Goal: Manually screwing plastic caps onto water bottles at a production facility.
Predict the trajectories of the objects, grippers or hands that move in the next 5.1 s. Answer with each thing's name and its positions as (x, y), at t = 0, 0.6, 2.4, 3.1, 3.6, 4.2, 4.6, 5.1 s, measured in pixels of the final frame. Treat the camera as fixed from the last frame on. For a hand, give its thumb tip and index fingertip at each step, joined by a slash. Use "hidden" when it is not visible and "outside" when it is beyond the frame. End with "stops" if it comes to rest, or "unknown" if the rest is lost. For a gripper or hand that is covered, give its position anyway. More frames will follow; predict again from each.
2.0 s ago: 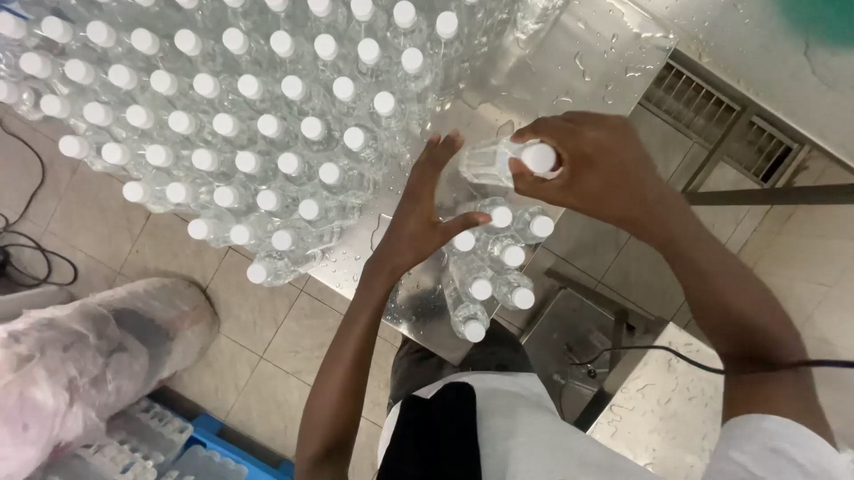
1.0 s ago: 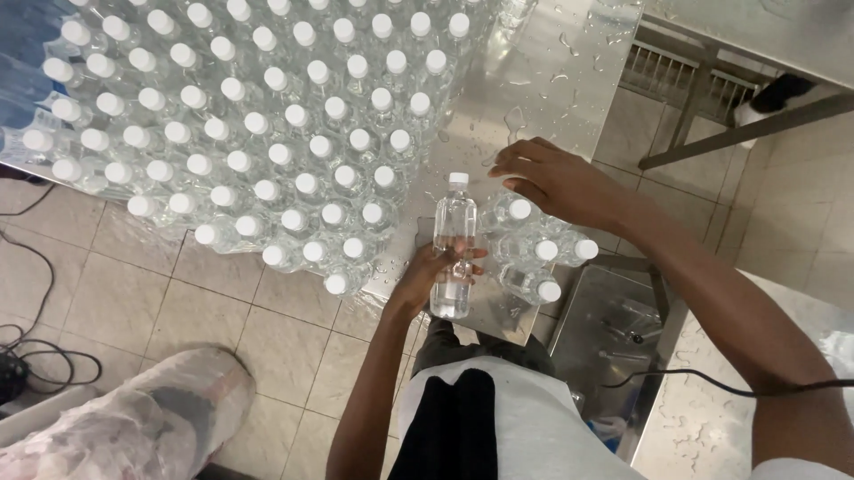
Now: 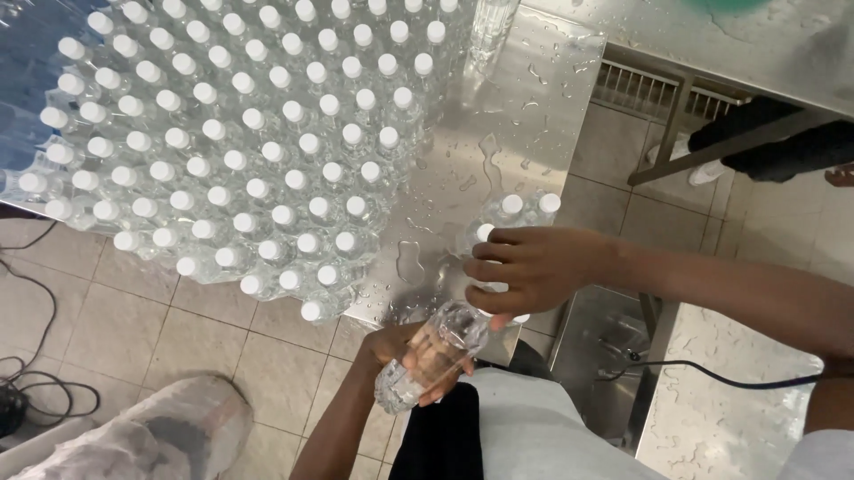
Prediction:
clear water bottle with white cap: (434, 352) (479, 173) (462, 38) stops
clear water bottle with white cap: (483, 240) (483, 240) (425, 247) (432, 289) (422, 335) (436, 358) (446, 364) (454, 214)
left hand: (412, 368)/(470, 376) (486, 211)/(449, 176) (433, 250)/(439, 243) (444, 312)/(446, 284) (414, 355)/(454, 345) (425, 365)/(468, 382) (400, 365)/(463, 373) (462, 240)/(423, 215)
right hand: (487, 324)/(474, 291) (513, 118)/(543, 155) (624, 103)/(617, 95) (452, 238)/(445, 231) (475, 295)/(441, 287) (482, 337)/(467, 311) (496, 344)/(493, 305) (454, 166)/(460, 178)

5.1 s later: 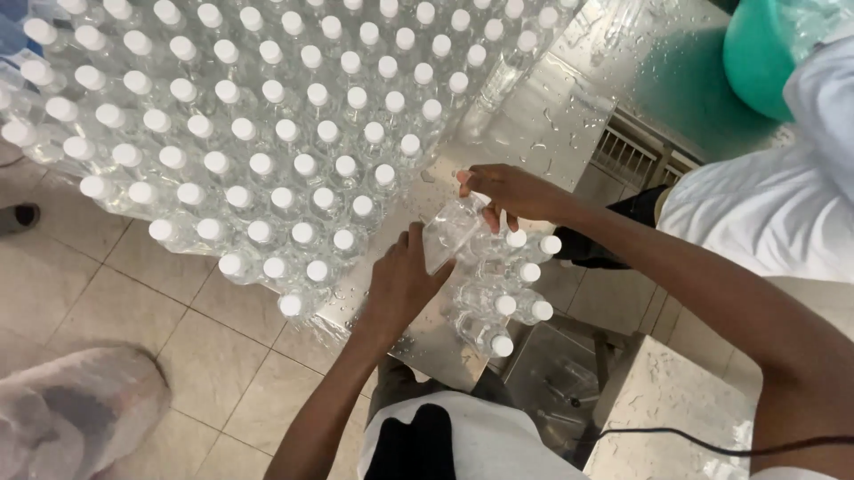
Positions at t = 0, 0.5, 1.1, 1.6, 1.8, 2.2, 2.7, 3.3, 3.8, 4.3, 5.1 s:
clear water bottle with white cap: (454, 229) (484, 96) (490, 87) stops
clear water bottle with white cap: (496, 248) (496, 248) (453, 222) (418, 274) (415, 286) (403, 314) (431, 328) (410, 361) (432, 339) (464, 209) (473, 111)
clear water bottle with white cap: (482, 332) (482, 332) (482, 332) (482, 332) (482, 332) (482, 332) (482, 332) (482, 332) (482, 332) (482, 332) (428, 308)
left hand: (458, 257)/(423, 223) (471, 253)/(481, 204) (449, 248)/(446, 222) (414, 272)/(432, 271) (411, 282)/(433, 282) (401, 304)/(430, 316) (431, 361)/(433, 309) (389, 378)/(427, 372) (429, 350)/(444, 302) (460, 270)/(428, 209) (446, 334)/(429, 296)
right hand: (470, 184)/(470, 196) (490, 62)/(504, 52) (582, 166)/(584, 137) (506, 228)/(498, 215) (467, 233)/(452, 220) (456, 262)/(445, 249) (477, 269)/(511, 289) (479, 326)/(485, 302) (490, 252)/(506, 282) (474, 182)/(476, 172) (535, 142)/(544, 121)

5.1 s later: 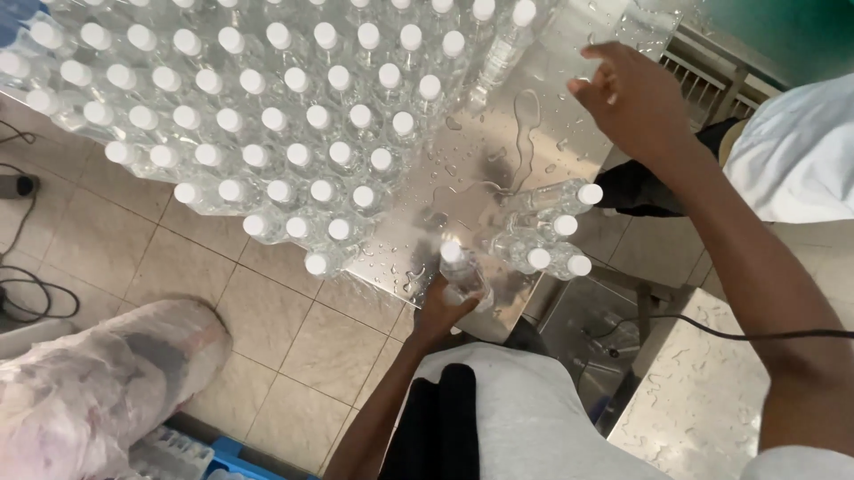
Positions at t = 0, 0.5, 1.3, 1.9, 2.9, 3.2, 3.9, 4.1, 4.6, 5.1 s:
clear water bottle with white cap: (460, 271) (444, 267) (440, 307) (441, 352) (476, 93) (473, 78) stops
clear water bottle with white cap: (516, 253) (516, 253) (516, 253) (516, 253) (516, 253) (488, 247) (452, 264) (443, 278) (439, 307) (417, 343)
left hand: (480, 296)/(461, 258) (456, 270)/(465, 257) (445, 330)/(455, 293) (434, 376)/(465, 351) (523, 286)/(499, 228) (498, 272)/(488, 240) (450, 260)/(468, 247) (446, 280)/(465, 260) (440, 330)/(457, 286) (416, 357)/(450, 322)
right hand: (572, 79)/(583, 53) (569, 171)/(571, 153) (473, 252)/(474, 251) (494, 315)/(502, 299) (479, 79)/(497, 52) (555, 130)/(556, 121) (497, 200)/(483, 189) (476, 210)/(462, 197) (481, 235)/(530, 261) (476, 303)/(485, 284)

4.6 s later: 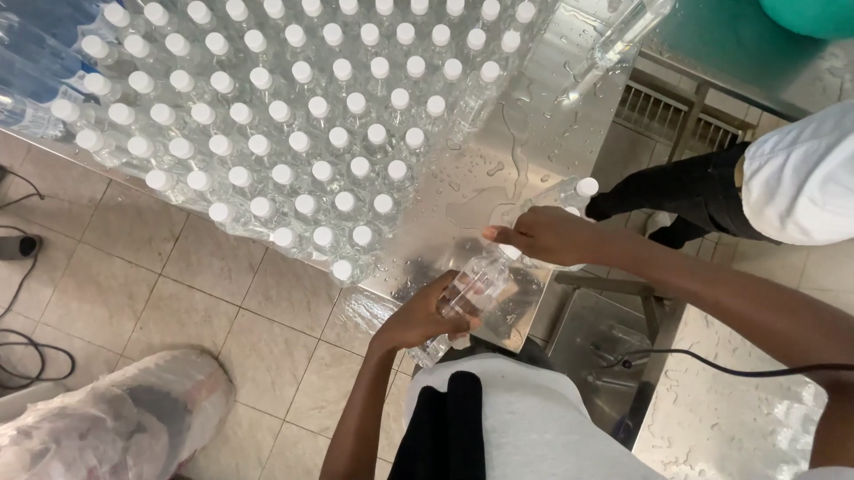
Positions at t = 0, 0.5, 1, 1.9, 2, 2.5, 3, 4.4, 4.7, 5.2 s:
clear water bottle with white cap: (466, 301) (451, 328) (454, 347) (458, 147) (458, 140) (458, 128) stops
clear water bottle with white cap: (545, 226) (545, 226) (545, 226) (545, 226) (545, 226) (516, 224) (475, 247) (449, 297) (465, 238) (434, 163)
left hand: (467, 326)/(477, 286) (450, 349)/(476, 318) (438, 365)/(481, 354) (518, 262)/(504, 216) (527, 258)/(522, 211) (527, 244)/(506, 207) (486, 250)/(482, 231) (479, 309)/(465, 281) (482, 260)/(447, 227) (445, 185)/(442, 183)
right hand: (495, 236)/(542, 258) (503, 287)/(508, 272) (499, 324)/(500, 290) (464, 132)/(471, 117) (467, 127)/(472, 103) (619, 157)/(611, 150) (558, 196)/(551, 191) (485, 233)/(518, 255) (455, 210)/(471, 210) (489, 152)/(493, 135)

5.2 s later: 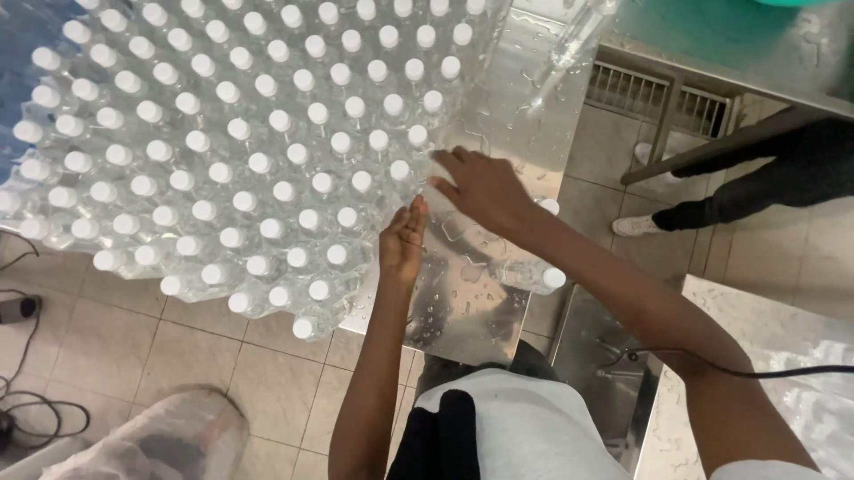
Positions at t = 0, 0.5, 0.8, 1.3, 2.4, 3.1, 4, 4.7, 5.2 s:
clear water bottle with white cap: (540, 211) (496, 243) (457, 267) (422, 318) (444, 306) (431, 259) (387, 221) stops
clear water bottle with white cap: (527, 275) (527, 275) (527, 275) (527, 275) (527, 275) (527, 275) (508, 269) (435, 303) (436, 318)
left hand: (410, 214)/(407, 212) (492, 270)/(462, 222) (477, 297)/(466, 261) (443, 303)/(454, 292) (458, 343)/(426, 304) (442, 278)/(418, 243) (474, 275)/(454, 238) (446, 300)/(455, 298) (446, 329)/(451, 317)
right hand: (438, 186)/(443, 166) (508, 235)/(514, 219) (480, 240)/(474, 195) (444, 247)/(429, 235) (463, 259)/(502, 276) (452, 222)/(469, 234) (531, 288)/(536, 265) (457, 246)/(449, 235) (443, 259)/(459, 265)

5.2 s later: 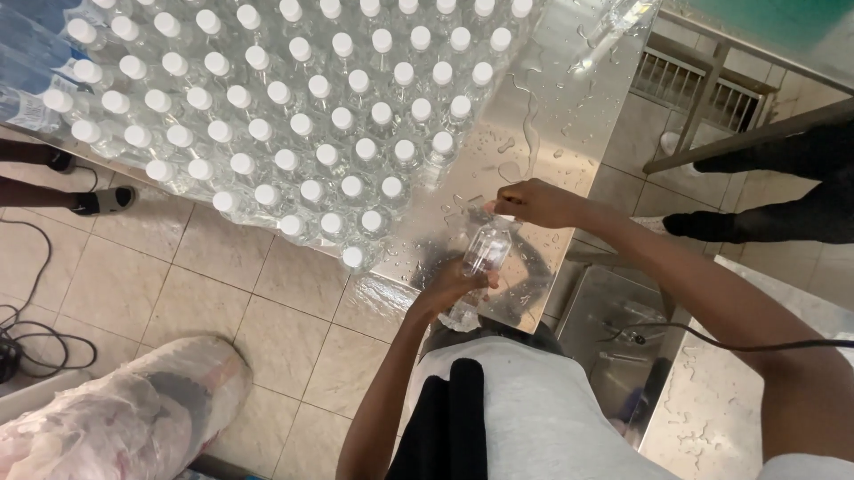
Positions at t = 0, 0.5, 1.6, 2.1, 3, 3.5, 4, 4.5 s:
clear water bottle with white cap: (480, 267) (464, 287) (480, 240) (489, 148) (550, 161) (519, 282) (544, 309) hidden
left hand: (491, 277)/(492, 269) (472, 300)/(486, 294) (478, 267)/(458, 229) (444, 225)/(436, 205) (503, 267)/(498, 246) (476, 283)/(452, 261) (636, 394)/(630, 370) (797, 363)/(816, 317)
right hand: (492, 209)/(505, 217) (511, 243)/(502, 236) (492, 219)/(494, 218) (500, 146)/(498, 127) (526, 180)/(549, 147) (492, 288)/(522, 244) (701, 440)/(734, 454) (796, 438)/outside

